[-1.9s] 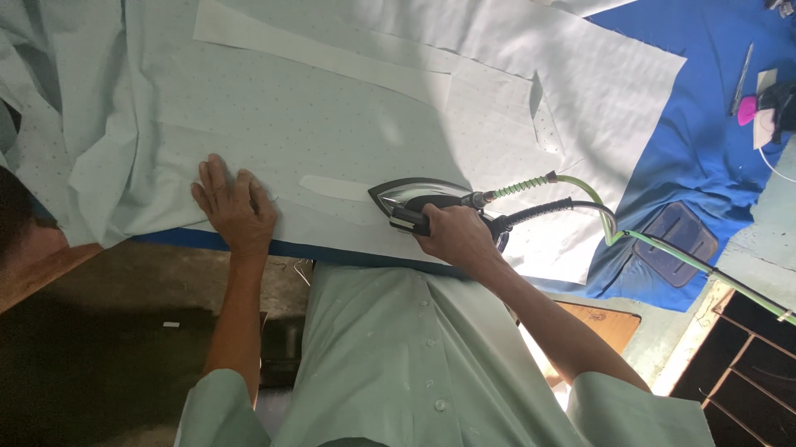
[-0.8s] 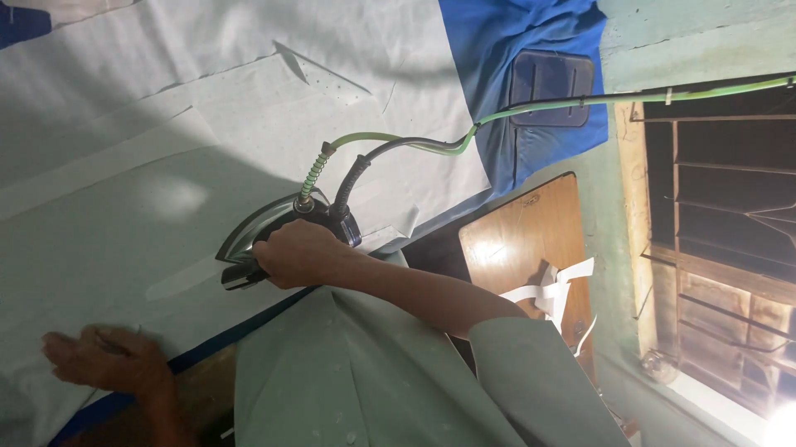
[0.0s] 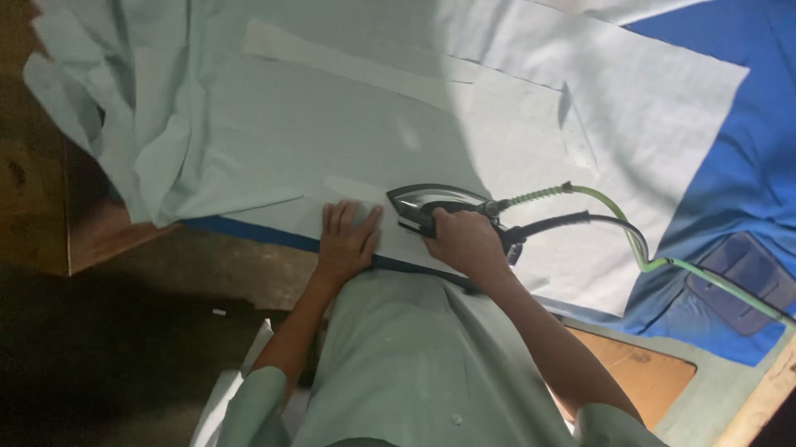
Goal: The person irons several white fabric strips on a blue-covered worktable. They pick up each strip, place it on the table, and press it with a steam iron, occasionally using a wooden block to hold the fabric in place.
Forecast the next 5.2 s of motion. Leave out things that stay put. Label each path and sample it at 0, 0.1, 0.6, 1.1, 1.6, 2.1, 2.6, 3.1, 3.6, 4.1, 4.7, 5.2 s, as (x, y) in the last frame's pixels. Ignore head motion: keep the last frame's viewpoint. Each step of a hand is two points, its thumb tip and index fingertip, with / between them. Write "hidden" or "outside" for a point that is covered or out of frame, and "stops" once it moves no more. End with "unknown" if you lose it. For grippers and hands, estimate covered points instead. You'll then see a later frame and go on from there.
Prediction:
black and silver steam iron: (448, 215) (445, 216) (442, 215) (410, 212) (406, 207) (400, 205) (400, 205) (388, 199) (360, 193) (369, 183) stops
brown wooden block: hidden hidden hidden hidden hidden hidden hidden hidden outside outside outside (307, 112)
left hand: (376, 232)/(381, 210) (366, 227)/(365, 205) (344, 219)/(342, 197) (333, 201)/(328, 189) (331, 199)/(341, 181) (309, 201)/(315, 184) (318, 197)/(328, 182) (300, 185)/(308, 170) (346, 28)/(359, 10) outside outside (317, 131)/(303, 86)
right hand: (435, 238)/(442, 227) (433, 237)/(442, 225) (429, 235)/(439, 228) (399, 227)/(405, 222) (385, 220)/(391, 219) (387, 227)/(396, 218) (385, 228)/(397, 219) (371, 223)/(380, 216) (330, 209)/(348, 204) (340, 198)/(348, 201) stops

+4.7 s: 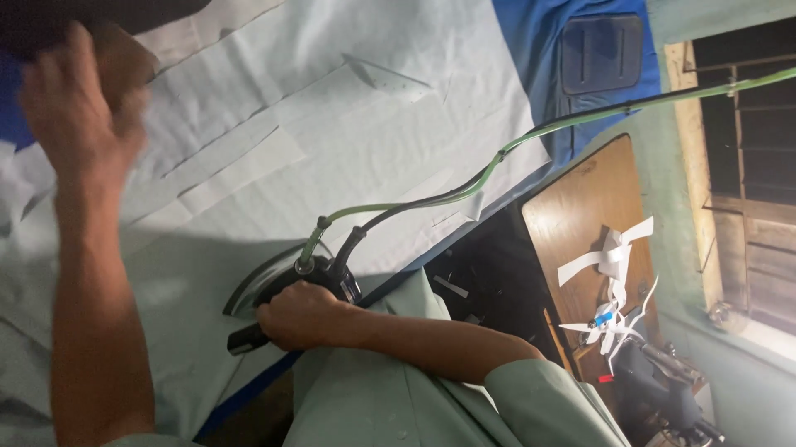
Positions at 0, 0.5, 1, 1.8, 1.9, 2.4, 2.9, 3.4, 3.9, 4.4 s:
black and silver steam iron: (290, 291) (285, 293) (274, 300) (268, 323) (267, 325) (270, 321) (268, 321) (266, 327) (269, 322) (270, 318)
brown wooden block: (106, 68) (166, 311) (139, 337) (137, 358) stops
left hand: (148, 80)/(76, 27) (195, 298)/(139, 289) (189, 296)/(137, 286) (183, 309)/(133, 298) (186, 308)/(134, 299) (186, 308)/(138, 297) (185, 309)/(135, 300) stops
right hand: (274, 326)/(286, 326) (276, 327)/(285, 321) (276, 330)/(285, 316) (264, 346)/(279, 337) (264, 349)/(280, 339) (266, 349)/(281, 334) (266, 348)/(279, 333) (264, 352)/(277, 338) (265, 348)/(280, 333) (266, 345)/(280, 330)

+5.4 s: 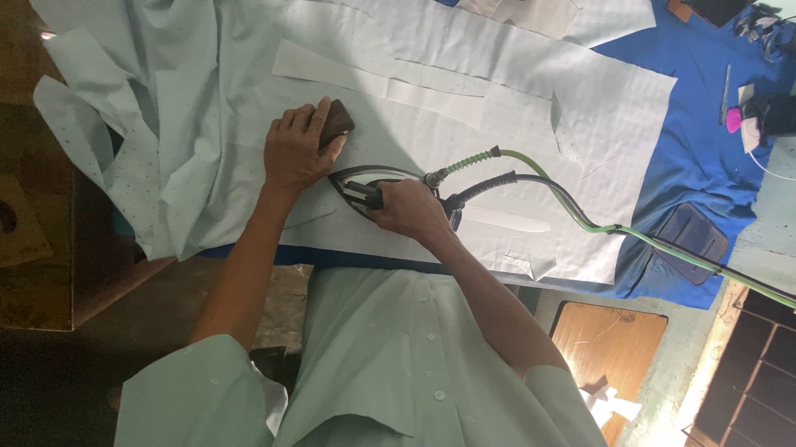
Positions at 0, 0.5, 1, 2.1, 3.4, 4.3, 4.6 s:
brown wooden block: (321, 128) (320, 127) (321, 126) (337, 121) stops

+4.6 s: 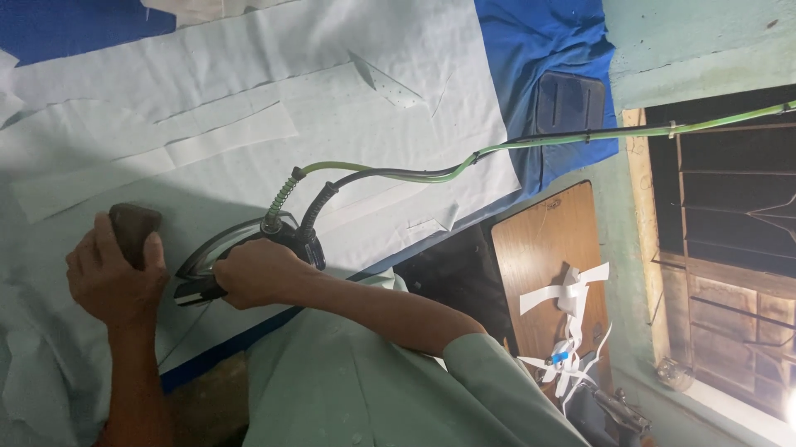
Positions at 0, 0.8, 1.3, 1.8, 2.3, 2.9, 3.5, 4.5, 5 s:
black and silver steam iron: (247, 253) (236, 268) (230, 278) (233, 279) (232, 278) (232, 275) (231, 275) (222, 276) (304, 252)
brown wooden block: (128, 237) (115, 252) (115, 256) (117, 255) (116, 255) (114, 253) stops
left hand: (149, 234)/(100, 217) (149, 243)/(94, 227) (146, 249)/(95, 230) (145, 249)/(92, 231) (146, 248)/(93, 230) (144, 247)/(92, 230) (156, 247)/(93, 226) (147, 245)/(93, 222) (150, 244)/(96, 219)
right hand: (227, 290)/(245, 286) (216, 295)/(245, 286) (218, 302)/(241, 293) (223, 299)/(240, 292) (224, 298)/(240, 292) (228, 297)/(242, 292) (223, 296)/(242, 291) (192, 323)/(239, 293) (288, 300)/(322, 266)

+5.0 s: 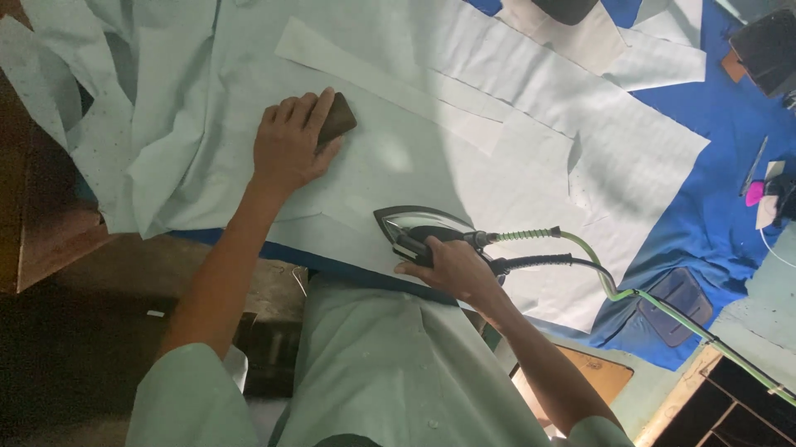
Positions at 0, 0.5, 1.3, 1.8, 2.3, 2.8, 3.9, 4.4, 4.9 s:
black and silver steam iron: (434, 242) (378, 214) (482, 245) (452, 236) (450, 231) (471, 241) (452, 228) (447, 221) (447, 221)
brown wooden block: (321, 122) (321, 121) (370, 211) (373, 190) (391, 191) (393, 192) (399, 195) hidden hidden
left hand: (339, 137)/(333, 91) (339, 136)/(335, 88) (388, 234)/(410, 208) (412, 209)/(416, 173) (429, 208)/(432, 175) (431, 212)/(434, 178) (436, 214)/(438, 180) unknown
right hand: (396, 268)/(431, 262) (332, 242)/(372, 231) (472, 263)/(498, 263) (442, 262)/(457, 254) (440, 261)/(457, 251) (508, 260)/(519, 243) (467, 275)/(474, 227) (482, 372)/(480, 355) outside

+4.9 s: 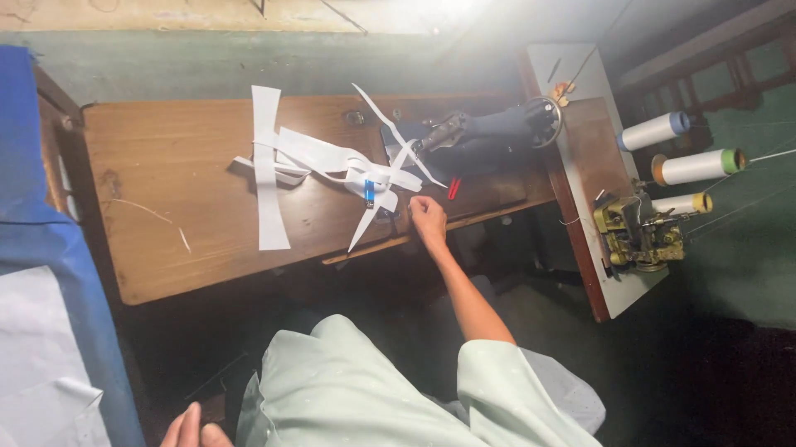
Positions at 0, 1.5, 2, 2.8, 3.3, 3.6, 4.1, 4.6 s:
narrow tapered white fabric strip: (398, 134) (384, 130) (379, 128) outside outside outside outside outside
left hand: (205, 427)/(191, 406) (214, 408)/(210, 400) (244, 412)/(236, 406) outside outside outside outside outside
right hand: (414, 202)/(411, 202) (377, 141)/(385, 128) (374, 127)/(387, 124) outside outside outside outside outside

